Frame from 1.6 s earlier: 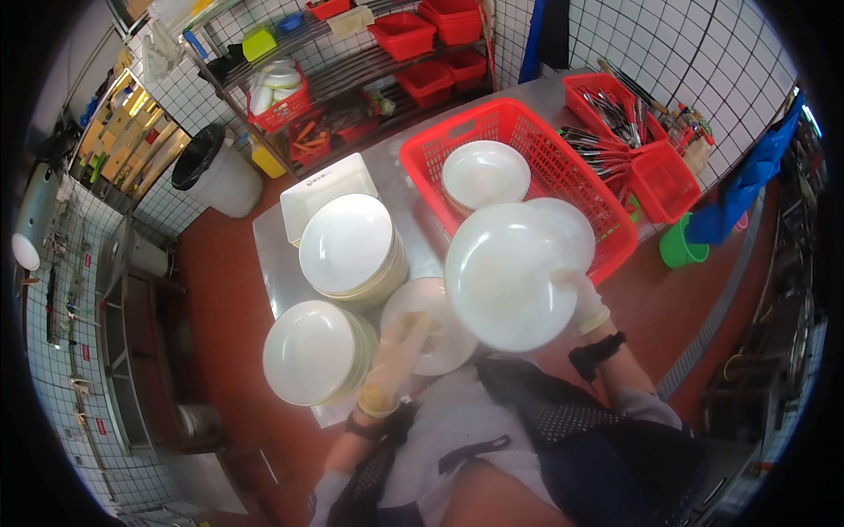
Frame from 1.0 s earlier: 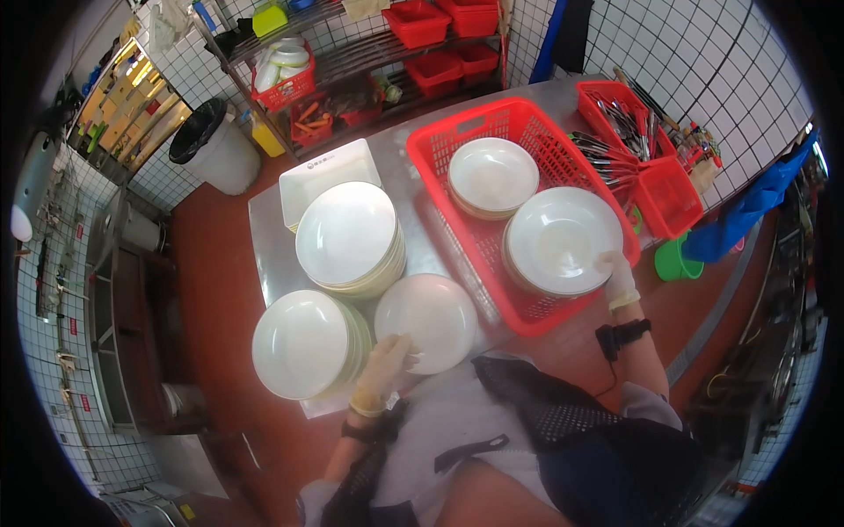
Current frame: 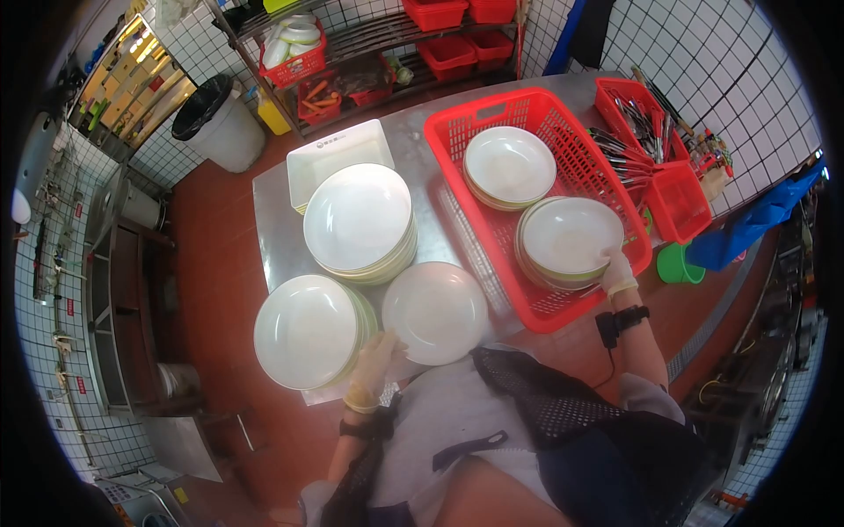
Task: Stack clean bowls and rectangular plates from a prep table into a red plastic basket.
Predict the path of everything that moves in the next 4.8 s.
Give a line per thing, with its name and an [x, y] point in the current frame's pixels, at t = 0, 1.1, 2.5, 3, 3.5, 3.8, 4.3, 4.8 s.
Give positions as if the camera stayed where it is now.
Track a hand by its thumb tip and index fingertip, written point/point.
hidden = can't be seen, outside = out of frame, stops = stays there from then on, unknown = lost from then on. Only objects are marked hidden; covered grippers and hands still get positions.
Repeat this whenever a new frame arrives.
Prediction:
white bowl with green band: [435, 312] [435, 312] [432, 336] [449, 321] [520, 216] [538, 170] [525, 162] [518, 162]
left hand: [393, 329]/[401, 335] [399, 353]/[400, 354] [396, 367]/[404, 350] [389, 352]/[390, 333] [398, 329]/[409, 312] [385, 361]/[387, 334] [382, 371]/[371, 353] [367, 362]/[378, 356]
right hand: [605, 247]/[599, 242] [548, 273]/[532, 278] [481, 324]/[472, 302] [512, 325]/[493, 294] [578, 242]/[564, 222] [580, 194]/[570, 187] [552, 167]/[547, 155] [545, 165]/[544, 160]

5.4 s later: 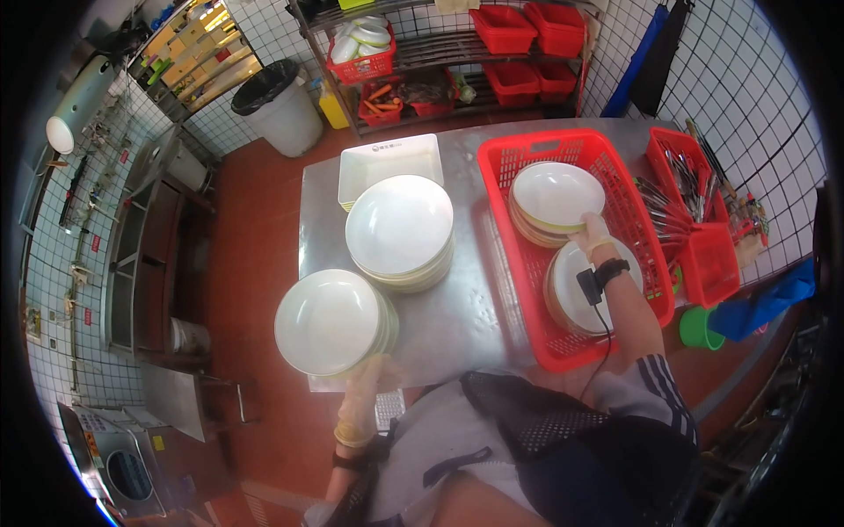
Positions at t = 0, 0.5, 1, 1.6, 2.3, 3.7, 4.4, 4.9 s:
white bowl with green band: [327, 321] [327, 321] [327, 321] [327, 321] [324, 324] [320, 344] [479, 352] [593, 320]
left hand: [388, 366]/[394, 359] [380, 355]/[393, 353] [374, 357]/[386, 355] [370, 362]/[383, 358] [319, 353]/[317, 362] [286, 365]/[295, 382] [396, 348]/[413, 363] [463, 310]/[478, 321]
right hand: [581, 213]/[579, 206] [577, 224]/[580, 223] [586, 227]/[585, 230] [572, 233]/[571, 227] [568, 239]/[560, 242] [507, 337]/[497, 334] [549, 369]/[555, 373] [669, 326]/[646, 346]

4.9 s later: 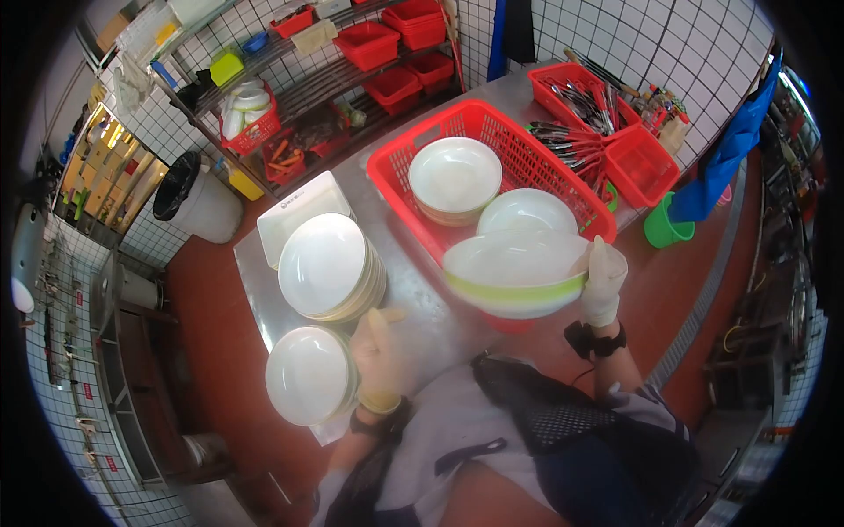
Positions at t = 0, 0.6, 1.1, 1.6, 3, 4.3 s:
white bowl with green band: [517, 269] [526, 233] [532, 234] [532, 236] [530, 228] [530, 223]
left hand: [378, 311]/[401, 316] [344, 344]/[368, 354] [342, 342]/[369, 354] [350, 344]/[372, 351] [329, 359]/[349, 366] [300, 403]/[306, 412]
right hand: [593, 239]/[580, 268] [567, 218]/[564, 213] [567, 220]/[564, 217] [556, 237]/[555, 229] [531, 260]/[532, 254] [513, 272]/[505, 260]

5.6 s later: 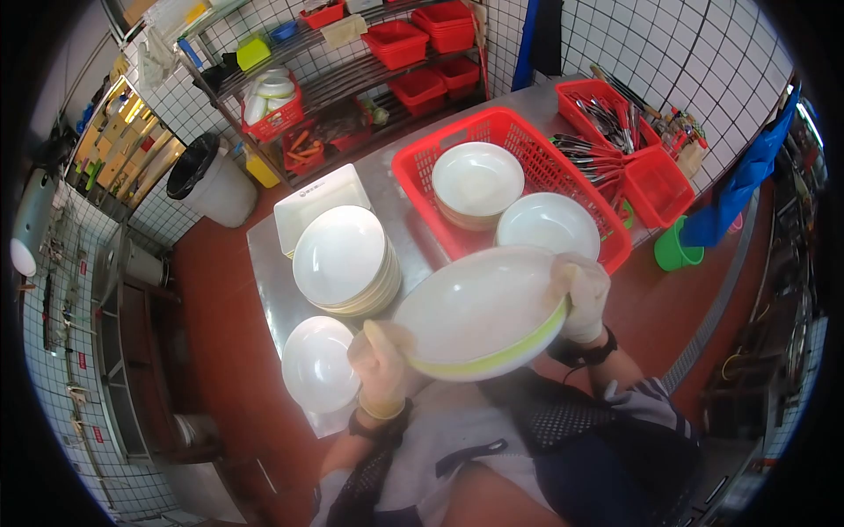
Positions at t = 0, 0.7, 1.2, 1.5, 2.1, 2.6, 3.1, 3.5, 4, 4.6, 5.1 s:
white bowl with green band: [480, 311] [556, 232] stops
white bowl with green band: [322, 364] [322, 364] [322, 364] [322, 364] [322, 364] [322, 364] [322, 364] [322, 364] [322, 363] [315, 370] [320, 385]
left hand: [369, 321]/[400, 335] [366, 327]/[391, 345] [365, 327]/[391, 346] [361, 334]/[387, 353] [344, 341]/[373, 358] [329, 350]/[358, 363] [325, 350]/[351, 363] [321, 378]/[330, 392] [331, 393]/[334, 406] [311, 388]/[317, 401] [296, 399]/[306, 412]
right hand: [569, 269]/[557, 294] [582, 235]/[585, 237] [580, 238]/[581, 243] [575, 246]/[579, 253] [572, 250]/[580, 263] [571, 251]/[580, 263] [573, 255]/[578, 260] [565, 255]/[563, 257] [533, 278]/[530, 276] [530, 286]/[529, 286] [521, 299]/[523, 300]

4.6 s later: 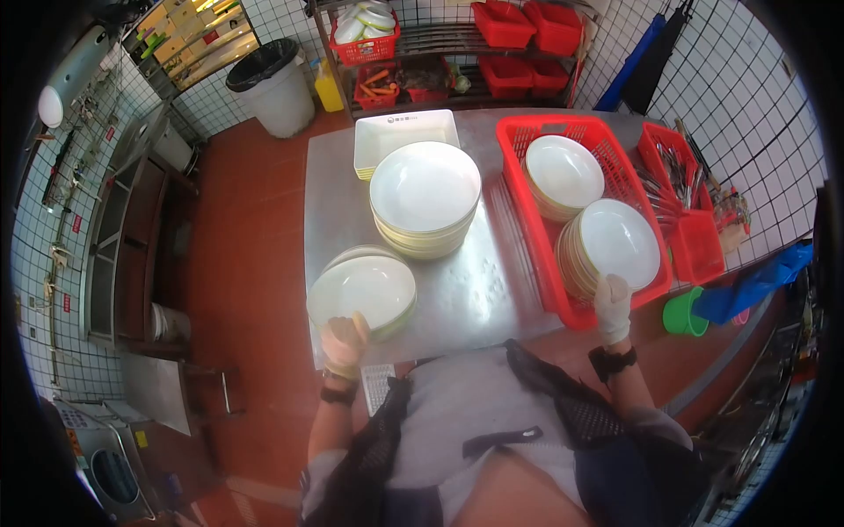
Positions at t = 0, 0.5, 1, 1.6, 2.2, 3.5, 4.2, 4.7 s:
white bowl with green band: [361, 294] [372, 309] [506, 299] [638, 262] [646, 225] [634, 233] [636, 231] [644, 232]
left hand: [356, 312]/[354, 328] [346, 317]/[349, 335] [412, 315]/[432, 339] [525, 249]/[537, 268] [396, 272]/[419, 306] [406, 264]/[423, 305] [391, 273]/[408, 299] [427, 220]/[421, 228]
right hand: [600, 279]/[600, 278] [597, 285]/[598, 287] [585, 286]/[567, 276] [684, 275]/[677, 286] [671, 240]/[665, 247] [640, 260]/[642, 270] [662, 256]/[659, 263] [623, 280]/[623, 284]

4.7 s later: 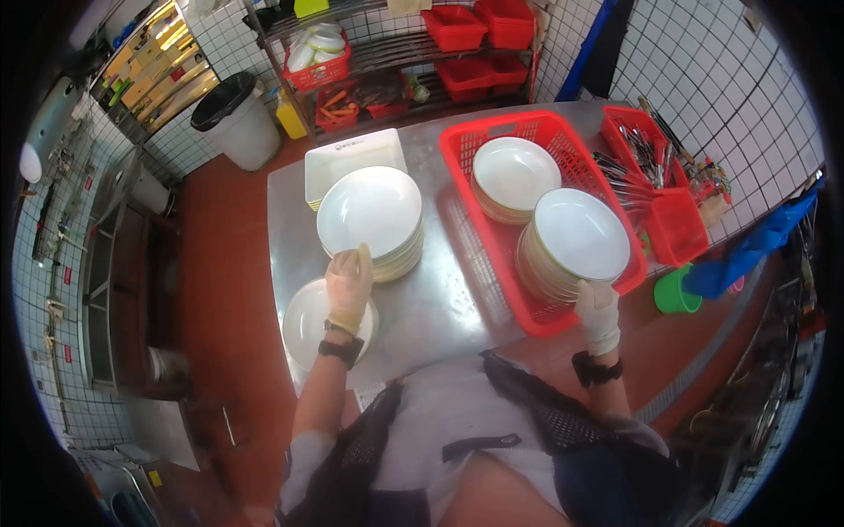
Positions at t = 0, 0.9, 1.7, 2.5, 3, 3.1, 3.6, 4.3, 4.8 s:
white bowl with green band: [369, 212] [368, 216] [490, 312] [603, 231] [589, 230] stops
white bowl with green band: hidden hidden [372, 223] [372, 223] [372, 223] [372, 223] [372, 223] [371, 221] [397, 208]
left hand: [365, 250]/[362, 258] [354, 215]/[352, 240] [389, 298]/[412, 323] [363, 296]/[365, 295] [358, 283]/[359, 283] [359, 275]/[360, 278] [377, 256]/[372, 262] [369, 230]/[362, 250] [378, 182]/[371, 208]
right hand: [580, 284]/[580, 288] [593, 314]/[594, 325] [564, 296]/[570, 297] [644, 239]/[643, 247] [619, 249]/[621, 256] [615, 249]/[616, 256] [626, 249]/[627, 255] [641, 283]/[637, 292] [652, 309]/[640, 322]

